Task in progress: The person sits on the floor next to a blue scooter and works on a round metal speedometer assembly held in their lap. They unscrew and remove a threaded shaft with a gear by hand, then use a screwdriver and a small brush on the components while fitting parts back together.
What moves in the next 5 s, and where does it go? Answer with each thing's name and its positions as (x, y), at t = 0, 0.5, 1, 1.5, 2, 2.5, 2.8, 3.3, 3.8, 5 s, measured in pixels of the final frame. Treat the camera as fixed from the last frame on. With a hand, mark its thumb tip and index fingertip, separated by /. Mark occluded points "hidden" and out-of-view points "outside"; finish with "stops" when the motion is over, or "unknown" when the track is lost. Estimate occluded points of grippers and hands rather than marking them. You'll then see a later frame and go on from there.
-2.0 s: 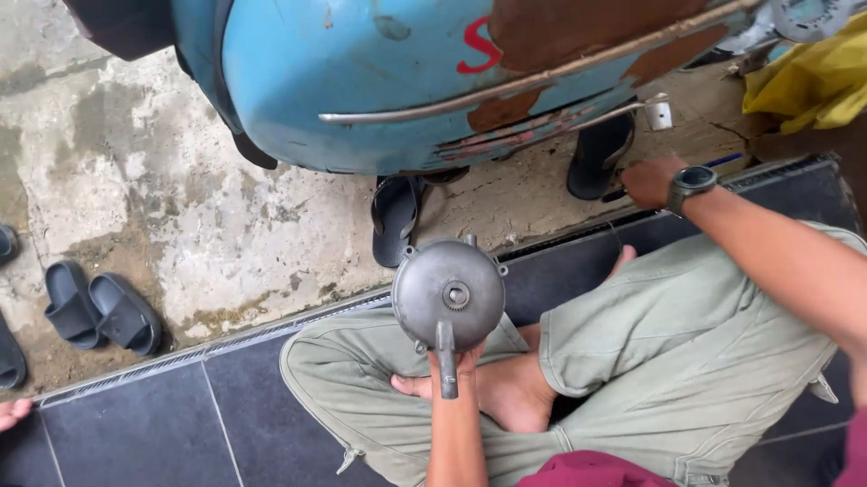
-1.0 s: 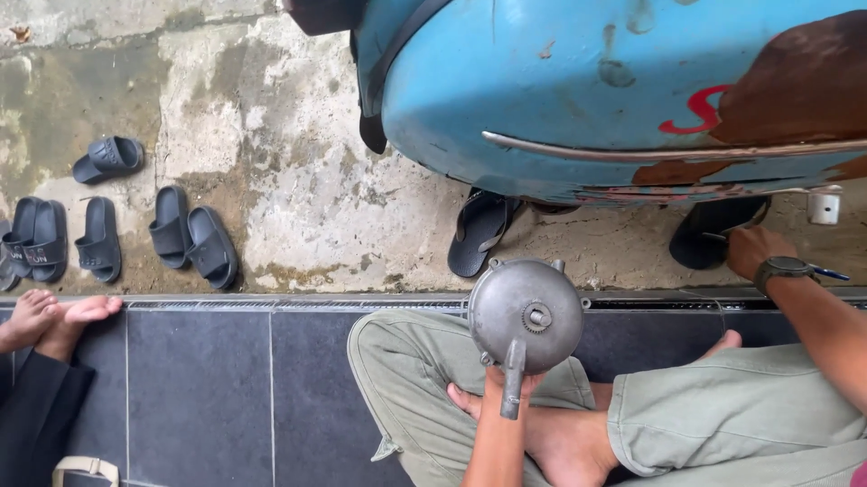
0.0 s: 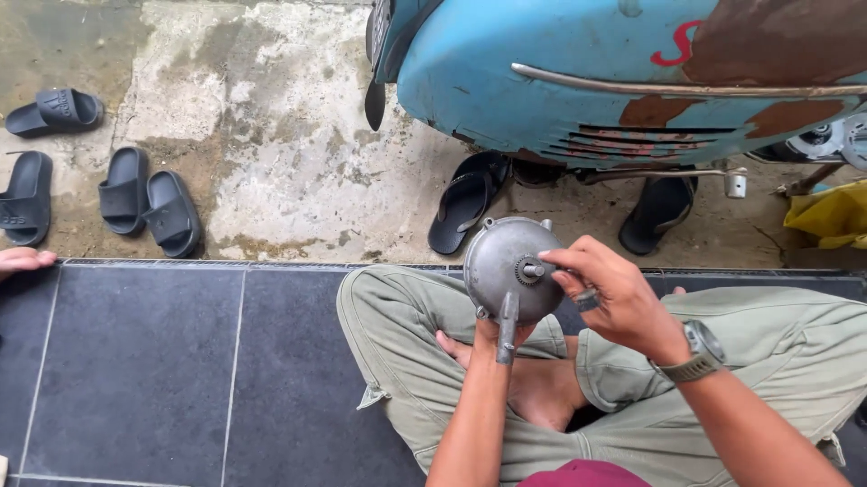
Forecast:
round metal speedometer housing: (515, 271) (521, 283) (503, 281) (488, 277) (502, 267) (521, 265) (531, 260) (579, 240) (625, 246) outside
threaded metal shaft: (534, 271) (546, 284) (516, 279) (496, 277) (521, 258) (532, 246) (544, 241) (524, 252) (519, 263) (709, 280)
small ring gear: (528, 271) (537, 291) (602, 266) hidden hidden hidden hidden (575, 304) stops
small blue-handled brush: (587, 299) (576, 312) (648, 272) (605, 290) (602, 309) (604, 308) (616, 306) (659, 289) (712, 302) outside
left hand: (435, 346)/(461, 314) (472, 284)/(499, 254) (486, 312)/(492, 248) (453, 307)/(470, 294) (488, 297)/(485, 282) (513, 276)/(507, 267) (532, 268)/(519, 259) (515, 259)/(508, 248) (506, 262)/(503, 243) (715, 259)/(736, 236)
right hand: (558, 274)/(542, 253) (535, 304)/(538, 271) (593, 279)/(605, 256) (569, 305)/(573, 285) (577, 303)/(573, 311) (566, 310)/(575, 315) (574, 300)/(577, 308) (619, 282)/(619, 296) (672, 294)/(672, 287) outside

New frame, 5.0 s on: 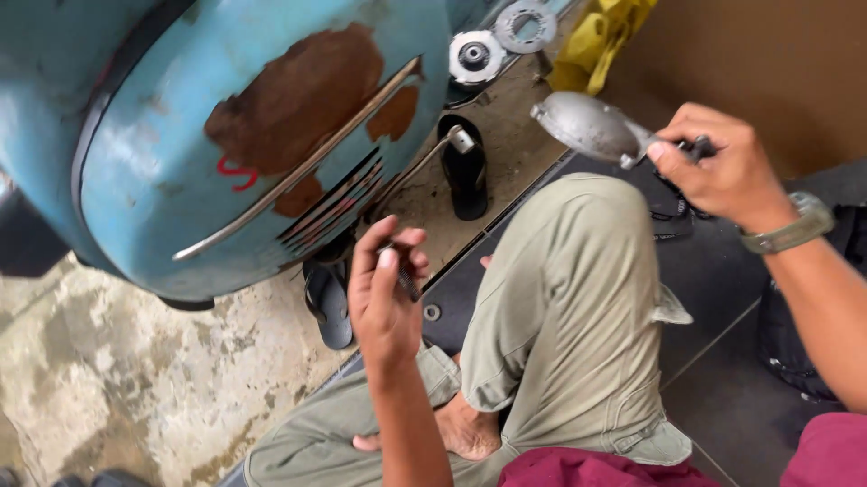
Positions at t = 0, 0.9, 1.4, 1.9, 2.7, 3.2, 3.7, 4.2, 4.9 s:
round metal speedometer housing: (591, 129) (608, 152) (589, 109) stops
threaded metal shaft: (404, 277) (361, 341) (354, 335) (348, 324) (341, 316) (340, 313) (349, 307) (345, 312) (341, 309)
small ring gear: (432, 313) (432, 313) (432, 313) (432, 313) hidden hidden (340, 305) (317, 327) (329, 322)
small blue-handled brush: (702, 147) hidden hidden (563, 119) (444, 274) (410, 282) (385, 261) (376, 292) (372, 299)
left hand: (392, 260)/(394, 226) (336, 333)/(331, 313) (335, 327)/(327, 302) (324, 326)/(313, 310) (324, 322)/(319, 318) (326, 322)/(319, 320) (336, 318)/(327, 320) (347, 314)/(337, 315) (348, 320)/(336, 312)
right hand: (656, 153)/(657, 151) (616, 185)/(627, 184) (634, 173)/(634, 161) (576, 133)/(527, 106) (428, 292)/(428, 291) (419, 300)/(411, 281) (366, 299)/(353, 285) (351, 317)/(331, 307) (337, 308)/(323, 301)

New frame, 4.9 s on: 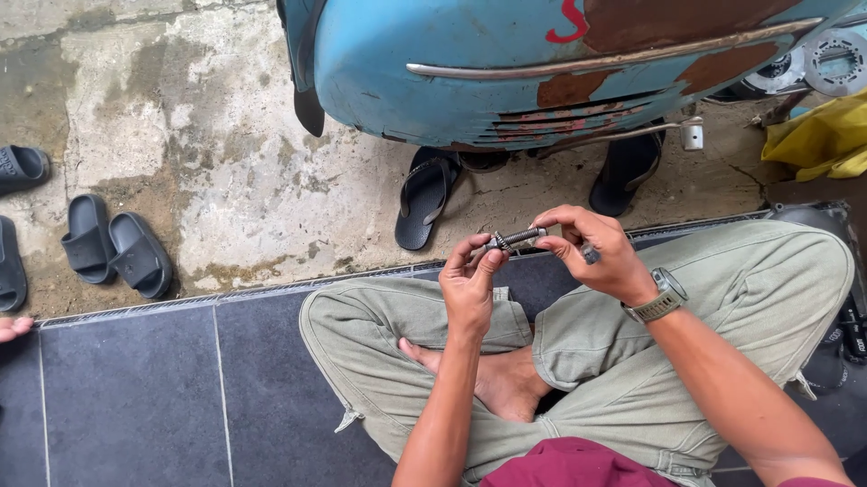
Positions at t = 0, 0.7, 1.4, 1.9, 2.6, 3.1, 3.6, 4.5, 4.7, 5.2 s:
small ring gear: (497, 242) (497, 245) (498, 247) (498, 247) (501, 251) (495, 249) (488, 246) (495, 249) (497, 248) (515, 250)
small blue-handled brush: (589, 254) (592, 255) (598, 252) (595, 251) (585, 255) (586, 244) (586, 241) (600, 230) (597, 227) (580, 248)
right hand: (537, 237)/(534, 221) (537, 243)/(531, 223) (544, 240)/(533, 227) (543, 242)/(530, 228) (541, 241)/(533, 245) (545, 226)/(531, 234) (550, 248)/(524, 226) (567, 245)/(532, 204) (555, 247)/(530, 231) (534, 253)/(529, 234)

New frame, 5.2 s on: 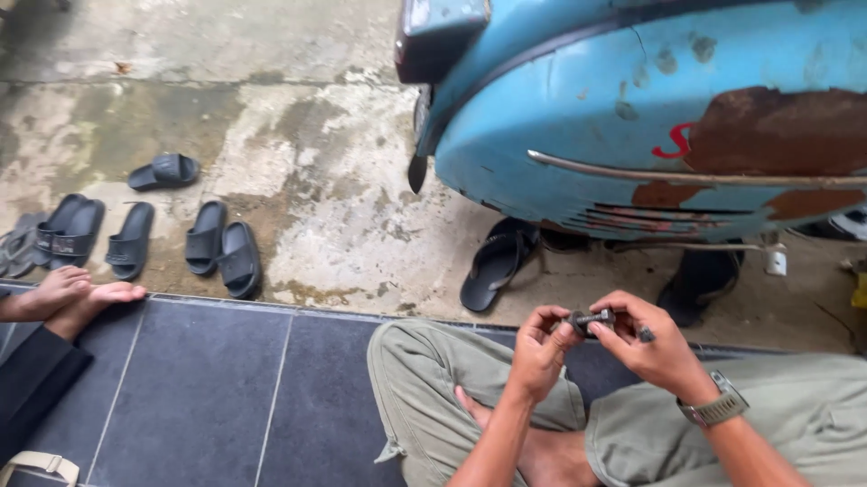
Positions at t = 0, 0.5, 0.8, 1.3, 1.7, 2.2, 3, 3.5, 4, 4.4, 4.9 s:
threaded metal shaft: (589, 321) (584, 317) (586, 319) (590, 323) (587, 329) (585, 329) (591, 316) (572, 315) (562, 305) (563, 303) (558, 297)
small ring gear: (578, 323) (575, 322) (578, 325) (585, 329) (584, 333) (583, 327) (581, 318) (567, 316) (556, 307) stops
small blue-handled brush: (643, 334) (647, 341) (651, 337) (647, 341) (630, 356) (619, 362) (652, 354) (675, 342) (655, 340) (643, 337) (647, 333)
small metal nut: (606, 317) (602, 313) (599, 311) (599, 315) (591, 322) (587, 328) (609, 316) (585, 313) (572, 301) (575, 297) (568, 289)
left hand: (564, 324)/(561, 312) (571, 337)/(566, 306) (571, 336)/(564, 322) (566, 332)/(579, 316) (597, 349)/(588, 312) (589, 340)/(583, 312) (565, 321)/(574, 308) (552, 316)/(559, 307) (541, 312)/(547, 301) (543, 311)/(548, 300) (537, 308)/(541, 300)
right hand: (597, 329)/(596, 310) (592, 331)/(587, 303) (592, 328)/(605, 308) (594, 332)/(597, 301) (597, 342)/(587, 316) (596, 349)/(582, 321) (598, 314)/(599, 302) (618, 325)/(617, 305) (622, 328)/(623, 286) (610, 329)/(606, 281) (618, 319)/(615, 278)

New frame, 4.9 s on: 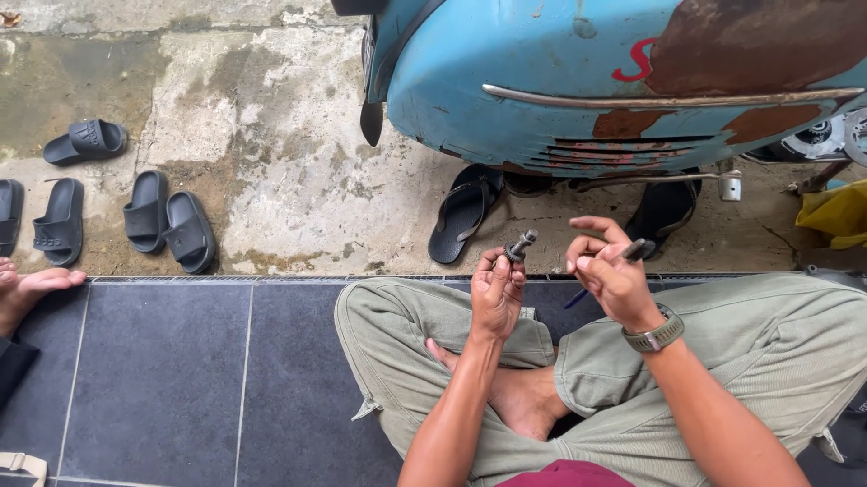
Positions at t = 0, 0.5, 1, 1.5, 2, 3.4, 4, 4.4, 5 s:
threaded metal shaft: (520, 246) (529, 252) (520, 246) (519, 247) (508, 240) (531, 250) (541, 260) stops
small ring gear: (515, 253) (523, 257) (514, 253) (514, 254) (504, 249) (523, 258) (529, 263) stops
small blue-handled brush: (607, 273) (584, 280) (592, 281) (581, 284) (595, 281) (585, 274) (586, 274) (585, 272) (567, 291)
small metal nut: (530, 237) (539, 240) (528, 236) (529, 238) (514, 230) (543, 242) hidden hidden hidden
left hand: (500, 260)/(503, 250) (510, 262)/(511, 255) (500, 260)/(502, 254) (501, 260)/(503, 255) (490, 257)/(491, 254) (507, 262)/(510, 255) (518, 263)/(519, 257) (524, 266)/(522, 255) (525, 268)/(523, 268)
right hand: (578, 262)/(574, 221) (567, 274)/(542, 235) (573, 269)/(547, 232) (560, 278)/(534, 241) (574, 272)/(544, 246) (557, 268)/(542, 247) (539, 279)/(535, 254) (542, 270)/(536, 257) (542, 281)/(540, 262)

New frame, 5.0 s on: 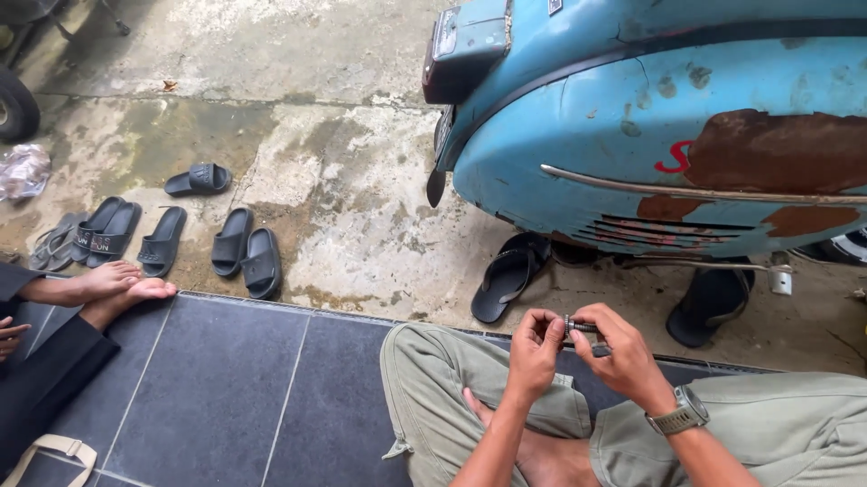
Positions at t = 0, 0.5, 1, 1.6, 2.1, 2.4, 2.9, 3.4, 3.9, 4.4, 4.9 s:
threaded metal shaft: (578, 326) (580, 331) (580, 333) (586, 330) (585, 333) (586, 338) (585, 335) (564, 336) (557, 331) (556, 333) (562, 321)
small ring gear: (568, 326) (569, 327) (571, 330) (575, 329) (575, 331) (575, 335) (575, 334) (555, 328) (551, 320) (553, 323) (560, 316)
small blue-handled brush: (601, 352) (599, 354) (611, 359) (609, 356) (616, 354) (608, 364) (605, 362) (612, 322) (622, 319) (596, 316) (607, 323)
left hand: (562, 326)/(560, 326) (561, 326)/(569, 325) (563, 329)/(569, 321) (569, 332)/(572, 316) (566, 327)/(569, 330) (571, 330)/(571, 331) (572, 333)/(569, 327) (540, 320)/(555, 311) (552, 329)/(547, 307) (555, 331)/(549, 301) (562, 333)/(554, 308)
right hand: (578, 339)/(577, 320) (579, 342)/(580, 323) (584, 348)/(578, 323) (584, 346)/(583, 322) (588, 348)/(586, 326) (585, 350)/(585, 327) (585, 350)/(586, 325) (620, 337)/(595, 307) (615, 338)/(602, 302) (610, 334)/(594, 310) (605, 333)/(596, 316)

